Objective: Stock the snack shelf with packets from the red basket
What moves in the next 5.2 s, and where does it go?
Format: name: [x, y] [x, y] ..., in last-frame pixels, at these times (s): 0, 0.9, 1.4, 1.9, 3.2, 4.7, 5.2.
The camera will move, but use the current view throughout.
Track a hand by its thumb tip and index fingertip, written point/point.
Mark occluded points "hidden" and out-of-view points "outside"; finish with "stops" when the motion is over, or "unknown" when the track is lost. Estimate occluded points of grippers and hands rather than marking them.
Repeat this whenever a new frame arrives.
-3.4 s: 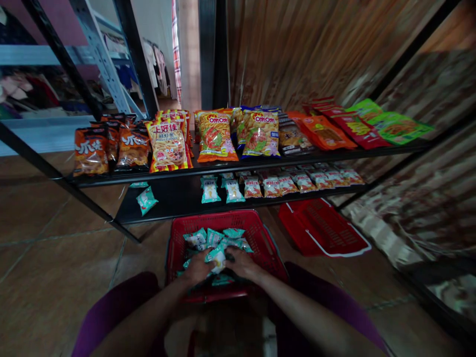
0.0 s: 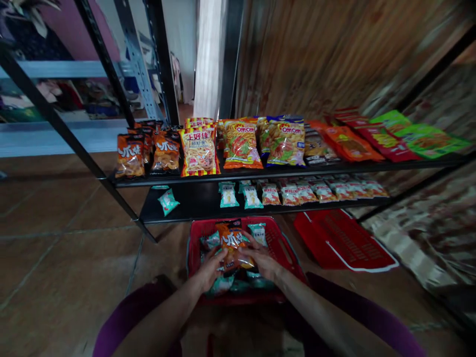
orange and black snack packet: [234, 246] [234, 251] [236, 246] [238, 243] [246, 240] [225, 229] [222, 227]
left hand: [227, 248]/[227, 246] [222, 257]/[220, 245] [222, 251]/[220, 246] [221, 249]/[220, 241] [222, 251]/[223, 253] [216, 240]/[220, 238] [219, 240]/[220, 240]
right hand: [240, 248]/[238, 231] [253, 240]/[253, 239] unknown

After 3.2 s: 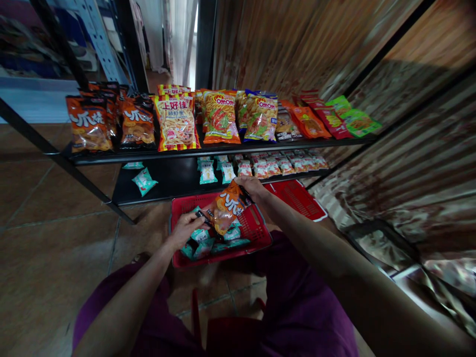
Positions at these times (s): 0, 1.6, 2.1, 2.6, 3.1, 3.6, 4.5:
orange and black snack packet: [227, 207] [208, 201] [205, 199] [207, 202] [200, 211] [198, 211] [203, 220]
left hand: [207, 219]/[207, 221] [201, 210]/[204, 209] [203, 210]/[204, 211] [202, 211]/[204, 210] [194, 206]/[199, 205] [192, 204]/[197, 201] [185, 200]/[186, 198]
right hand: [232, 179]/[235, 184] [227, 172]/[227, 174] [215, 218]/[219, 222] [205, 219]/[215, 223] [201, 224]/[210, 229] [202, 226]/[211, 230] [215, 238]/[219, 238]

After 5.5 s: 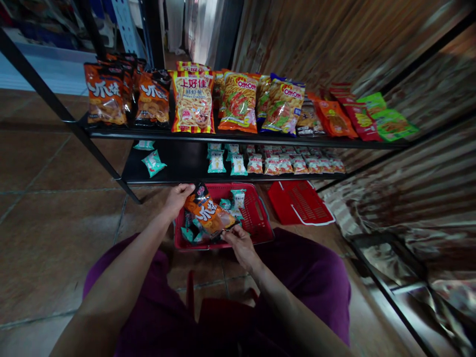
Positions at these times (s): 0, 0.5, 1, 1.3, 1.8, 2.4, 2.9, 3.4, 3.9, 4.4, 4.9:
orange and black snack packet: [210, 212] [211, 213] [210, 215] [208, 212] [210, 207] [203, 205] [204, 203] [204, 198] [209, 198] [211, 197] [213, 202]
left hand: [197, 186]/[195, 190] [197, 187]/[196, 188] [195, 186]/[193, 189] [194, 184]/[192, 188] [197, 191]/[196, 192] [191, 183]/[199, 189] [188, 184]/[190, 184] [185, 184]/[184, 183] [188, 185]/[186, 185] [186, 182]/[185, 183] [190, 186]/[190, 181]
right hand: [224, 231]/[229, 235] [237, 226]/[237, 227] [234, 227]/[236, 233] [231, 223]/[234, 224] [230, 206]/[230, 203] [208, 231]/[195, 230] [211, 232]/[199, 230] [214, 226]/[211, 223] [219, 215]/[225, 213] [222, 214]/[228, 213] [225, 216]/[230, 215]

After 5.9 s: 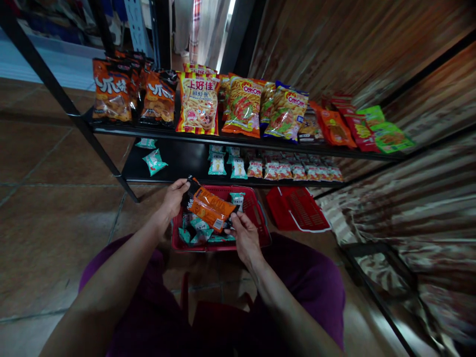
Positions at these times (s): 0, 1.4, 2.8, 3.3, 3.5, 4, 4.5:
orange and black snack packet: [210, 207] [215, 212] [213, 208] [210, 211] [212, 213] [227, 204] [225, 203]
right hand: [232, 214]/[233, 215] [239, 213]/[238, 216] [231, 221]/[235, 211] [232, 236]/[224, 224] [235, 233]/[227, 228] [240, 218]/[241, 214] [235, 217]/[238, 218]

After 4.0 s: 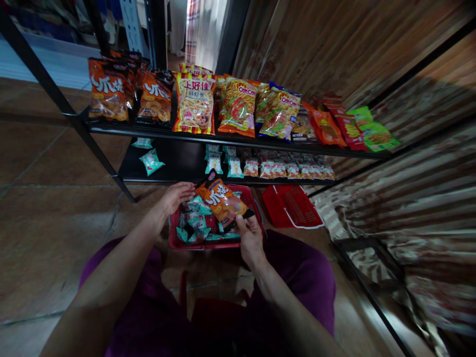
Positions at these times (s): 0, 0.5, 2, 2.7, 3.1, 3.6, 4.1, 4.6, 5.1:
orange and black snack packet: [224, 201] [222, 201] [210, 188] [209, 186] [205, 183] [196, 168] [194, 178] [200, 177] [198, 174]
left hand: [192, 188]/[193, 186] [206, 196]/[206, 197] [209, 199]/[206, 186] [204, 198]/[203, 181] [199, 195]/[195, 177] [189, 179]/[182, 163] [185, 186]/[183, 172] [189, 186]/[187, 172] [189, 184]/[186, 168]
right hand: [237, 215]/[237, 211] [231, 213]/[235, 214] [221, 208]/[216, 215] [221, 199]/[221, 192] [215, 193]/[214, 186] [205, 178]/[206, 173] [214, 169]/[214, 165] [217, 153]/[218, 157] [210, 143]/[212, 149]

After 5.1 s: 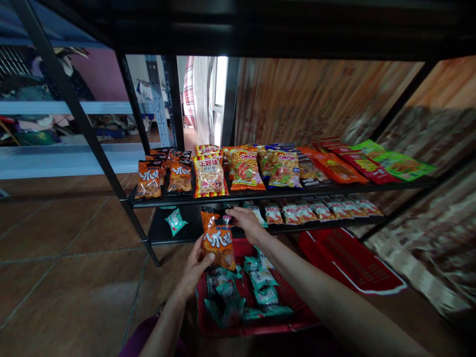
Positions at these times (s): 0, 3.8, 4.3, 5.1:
orange and black snack packet: [219, 240] [176, 174] [179, 175] [180, 176]
left hand: [212, 252]/[207, 232] [181, 182]/[165, 171] [182, 182]/[168, 173] [180, 183]/[168, 174]

